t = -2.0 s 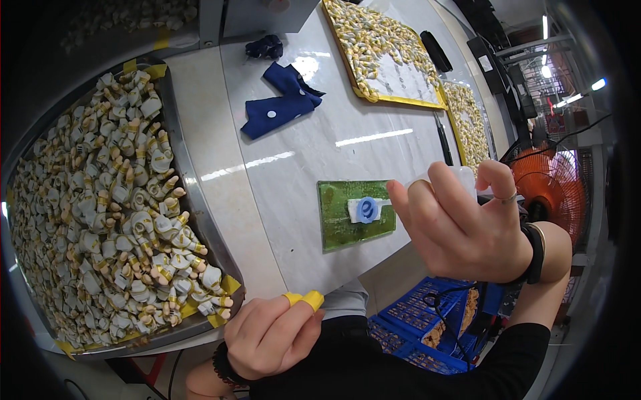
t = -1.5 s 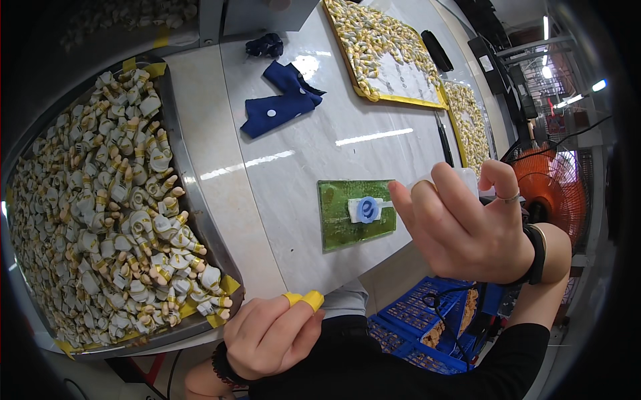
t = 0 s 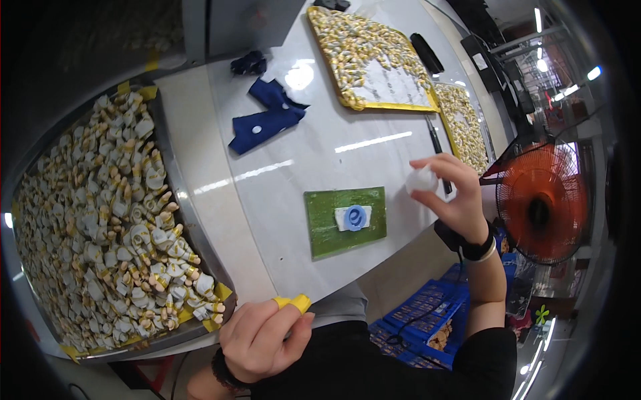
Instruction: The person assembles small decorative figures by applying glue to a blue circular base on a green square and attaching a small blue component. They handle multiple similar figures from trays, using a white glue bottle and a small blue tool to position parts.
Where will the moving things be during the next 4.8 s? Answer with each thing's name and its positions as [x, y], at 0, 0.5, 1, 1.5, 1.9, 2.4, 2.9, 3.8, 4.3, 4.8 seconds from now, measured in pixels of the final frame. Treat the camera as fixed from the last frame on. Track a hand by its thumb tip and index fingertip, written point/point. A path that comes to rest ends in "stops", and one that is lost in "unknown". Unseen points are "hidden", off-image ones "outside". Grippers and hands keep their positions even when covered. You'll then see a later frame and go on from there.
white glue bottle: [423, 181] [422, 151] [422, 150] [421, 152] [420, 156] [432, 157] [426, 167] [416, 185] [415, 193] [412, 202]
right hand: [415, 194]/[415, 168] [421, 153]/[418, 133] [421, 153]/[417, 133] [419, 158]/[416, 137] [418, 161]/[415, 144] [425, 164]/[416, 148] [417, 179]/[412, 166] [406, 200]/[413, 189] [403, 209]/[411, 193] [400, 215]/[411, 195]

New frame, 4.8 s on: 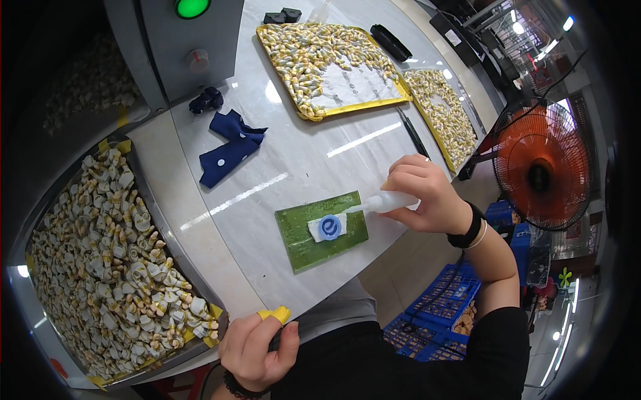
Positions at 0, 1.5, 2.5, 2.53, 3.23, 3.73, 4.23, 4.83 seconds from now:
right hand: [384, 214]/[391, 193] [390, 217]/[387, 205] [382, 213]/[376, 204] [382, 213]/[375, 204] [381, 216]/[365, 200] [389, 222]/[366, 205] [396, 228]/[371, 210] [397, 228]/[377, 214]

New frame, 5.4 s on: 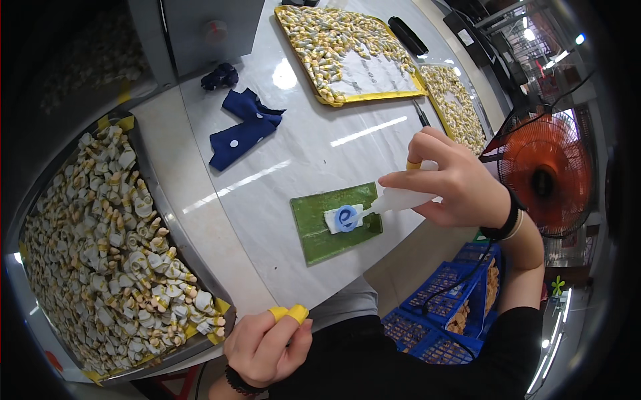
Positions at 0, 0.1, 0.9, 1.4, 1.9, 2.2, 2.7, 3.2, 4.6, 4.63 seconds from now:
white glue bottle: [403, 197] [411, 193] [283, 56] stops
small navy blue cloth: [251, 106] [251, 106] [251, 106] [259, 108] [373, 224] [352, 218] [346, 221] [341, 223] [348, 224] [347, 223]
left hand: [303, 320]/[295, 316] [305, 319]/[299, 315] [305, 310]/[300, 308] [323, 313]/[315, 297] [353, 299]/[343, 266] [354, 288]/[341, 260] [345, 279]/[341, 262] [338, 275]/[340, 262] [349, 275]/[345, 263] [348, 273]/[345, 263]
right hand: [420, 202]/[387, 184] [415, 204]/[393, 182] [284, 74]/[295, 53] [277, 114]/[259, 104] [392, 209]/[380, 197] [376, 222]/[361, 221] [368, 218]/[365, 215] [386, 203]/[364, 204] [386, 206]/[383, 208] [385, 207]/[382, 208]

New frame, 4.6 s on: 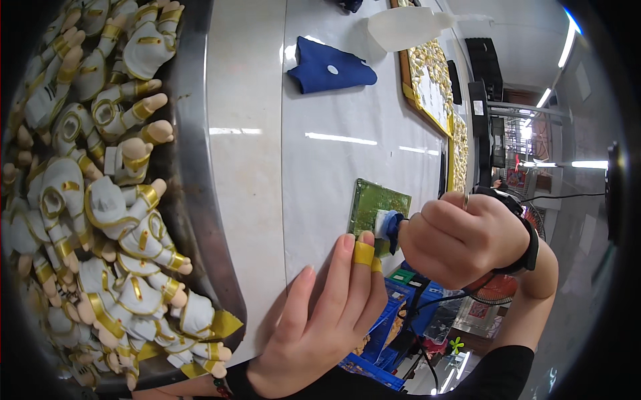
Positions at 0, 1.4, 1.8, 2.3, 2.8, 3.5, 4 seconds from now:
left hand: [355, 284]/[355, 272] [351, 286]/[352, 274] [360, 285]/[355, 272] [356, 279]/[352, 271] [359, 282]/[354, 276] [365, 294]/[363, 283] [361, 278]/[363, 268]
right hand: [423, 225]/[424, 225] [418, 235]/[415, 222] [400, 237]/[405, 226] [432, 235]/[428, 225] [413, 235]/[412, 226] [431, 239]/[426, 226] [404, 234]/[404, 222]

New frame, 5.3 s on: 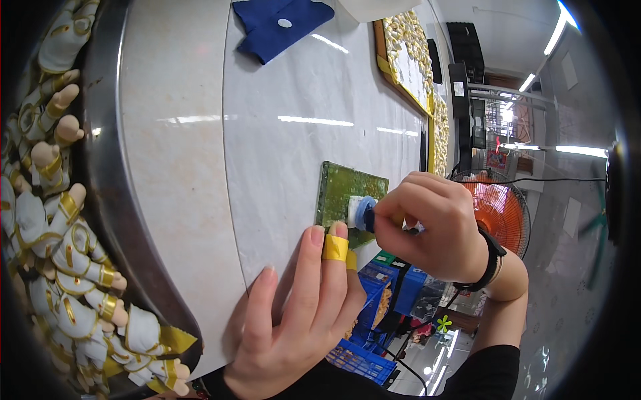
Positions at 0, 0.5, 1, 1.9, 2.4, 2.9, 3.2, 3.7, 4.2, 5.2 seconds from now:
left hand: [343, 269]/[341, 257] [339, 280]/[338, 265] [328, 276]/[329, 271] [326, 283]/[323, 271] [321, 282]/[320, 269] [323, 279]/[316, 280] [324, 276]/[317, 277] [323, 277]/[314, 290] [324, 272]/[317, 284] [326, 274]/[317, 280]
right hand: [380, 224]/[390, 219] [402, 222]/[413, 218] [386, 215]/[417, 199] [385, 227]/[381, 210] [388, 227]/[394, 217] [375, 233]/[380, 219] [366, 237]/[373, 222] [369, 232]/[373, 222] [388, 241]/[392, 222] [353, 235]/[371, 222]

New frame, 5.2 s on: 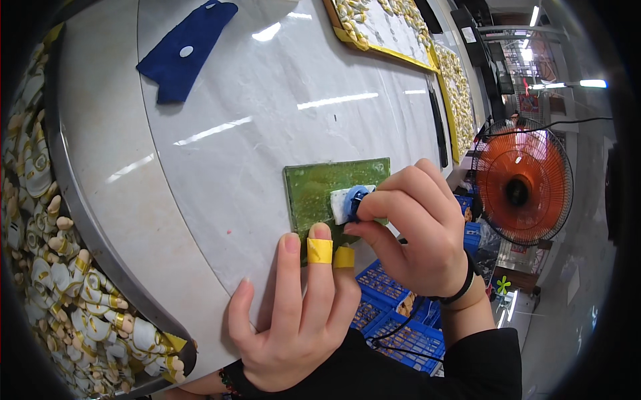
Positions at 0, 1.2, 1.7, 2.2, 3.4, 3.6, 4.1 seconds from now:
small navy blue cloth: [358, 204] [367, 208] [363, 200] [389, 189] [372, 197] stops
left hand: [333, 270]/[325, 276] [334, 267]/[324, 280] [333, 272]/[327, 275] [344, 263]/[338, 259] [343, 265]/[342, 256] [344, 269]/[343, 260] [348, 265]/[343, 260]
right hand: [356, 226]/[367, 213] [373, 234]/[377, 216] [369, 219]/[372, 208] [391, 209]/[405, 197] [411, 209]/[379, 197] [411, 208]/[381, 200] [404, 205]/[369, 209]

